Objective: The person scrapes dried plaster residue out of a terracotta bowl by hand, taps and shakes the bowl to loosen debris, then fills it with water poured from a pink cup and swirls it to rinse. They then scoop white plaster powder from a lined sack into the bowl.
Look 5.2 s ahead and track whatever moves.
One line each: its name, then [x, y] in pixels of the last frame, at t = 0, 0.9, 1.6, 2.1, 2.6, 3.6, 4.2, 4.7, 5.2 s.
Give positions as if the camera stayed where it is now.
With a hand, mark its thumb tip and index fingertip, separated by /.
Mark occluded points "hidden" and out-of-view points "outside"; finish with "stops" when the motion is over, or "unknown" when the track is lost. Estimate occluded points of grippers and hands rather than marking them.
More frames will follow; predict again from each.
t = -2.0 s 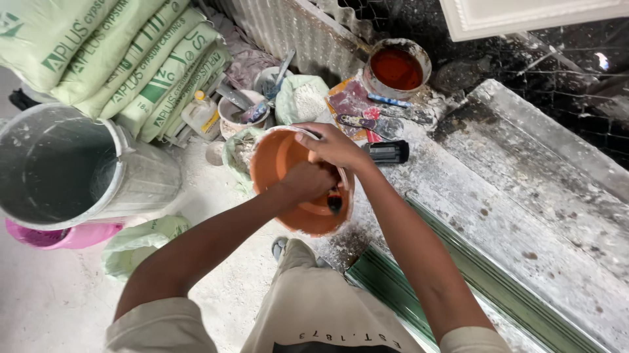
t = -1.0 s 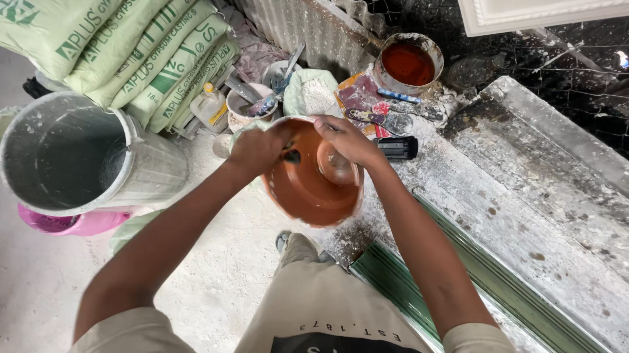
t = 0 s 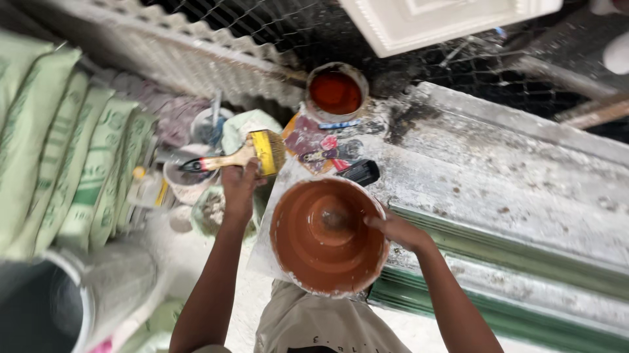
orange terracotta-colored bowl: [328, 236] [396, 317] outside outside outside outside outside outside outside
wooden-handled paintbrush: [241, 157] [336, 87] hidden hidden hidden hidden hidden hidden hidden
left hand: [254, 159]/[252, 151] [337, 118]/[327, 101] outside outside outside outside outside outside outside
right hand: [365, 218]/[367, 201] outside/[409, 351] outside outside outside outside outside outside outside

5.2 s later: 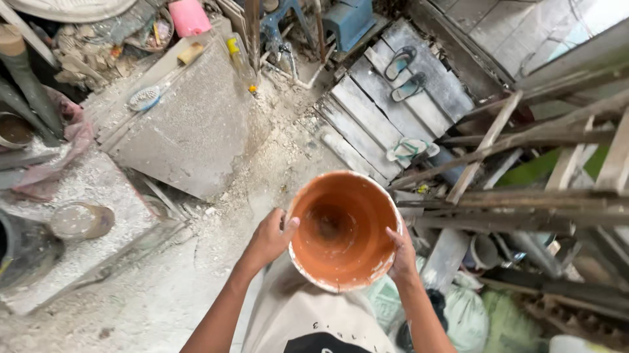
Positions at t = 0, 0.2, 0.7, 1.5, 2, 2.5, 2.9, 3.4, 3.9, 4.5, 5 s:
orange terracotta-colored bowl: [344, 231] [364, 154] outside [339, 50] [338, 100] [261, 148] [250, 163] [241, 105] stops
pink plastic cup with handle: [189, 18] [189, 18] [189, 18] [189, 18] [189, 18] [189, 18] [189, 18] [166, 45] [223, 141] [242, 95] [243, 94]
left hand: [297, 219]/[285, 221] [323, 158]/[313, 165] [356, 8]/outside [360, 73]/[354, 102] [370, 87]/[368, 102] [280, 145]/[282, 158] [259, 157]/[264, 164] [165, 61]/[153, 47] [250, 134]/[240, 142] [254, 104]/[254, 109] [256, 103]/[258, 107]
right hand: [389, 230]/[389, 211] [403, 148]/[401, 132] outside [317, 26]/[298, 33] [363, 23]/[359, 31] [282, 79]/[280, 84] [271, 77]/[263, 81] [252, 79]/[247, 82] [251, 83]/[243, 82] [239, 79]/[235, 80] [241, 73]/[235, 77]

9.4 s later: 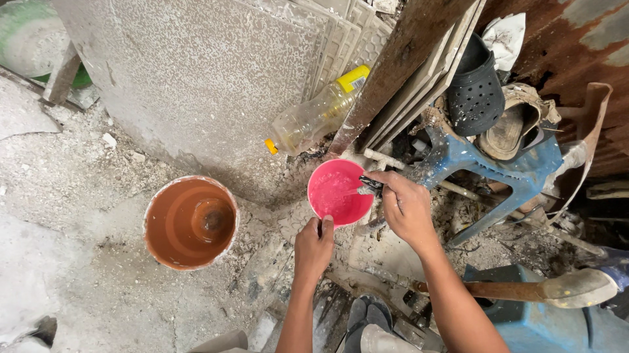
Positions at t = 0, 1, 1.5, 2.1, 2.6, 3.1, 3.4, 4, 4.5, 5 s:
pink plastic cup with handle: [340, 192] [333, 192] [335, 190] [337, 190] [332, 194] [326, 197] [328, 197] stops
left hand: [329, 217]/[328, 235] [323, 218]/[321, 234] [324, 216]/[323, 232] [325, 217]/[324, 233] [321, 220]/[320, 231] [317, 221]/[314, 229] [318, 222]/[315, 231] [323, 217]/[321, 229] [324, 217]/[325, 229] [320, 220]/[317, 232]

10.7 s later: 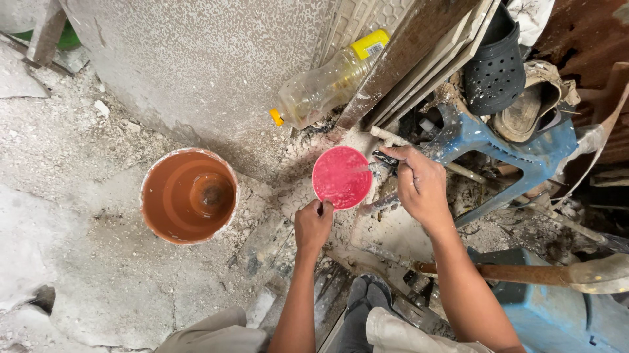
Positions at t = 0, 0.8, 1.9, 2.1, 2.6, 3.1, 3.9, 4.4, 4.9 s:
pink plastic cup with handle: [342, 177] [341, 177] [260, 189] [216, 207] [156, 251] [126, 253] [228, 180] [359, 166] [353, 160]
left hand: [328, 201]/[324, 215] [327, 200]/[325, 215] [256, 220]/[259, 234] [224, 238]/[225, 248] [182, 269]/[181, 281] [166, 264]/[158, 271] [243, 199]/[234, 198] [357, 201]/[351, 205] [351, 194]/[348, 201]
right hand: [408, 164]/[386, 150] [407, 164]/[385, 150] [325, 221]/[324, 231] [267, 188]/[261, 194] [218, 211]/[215, 207] [226, 215]/[217, 213] [436, 178]/[427, 148] [380, 142]/[381, 129] [399, 144]/[391, 132]

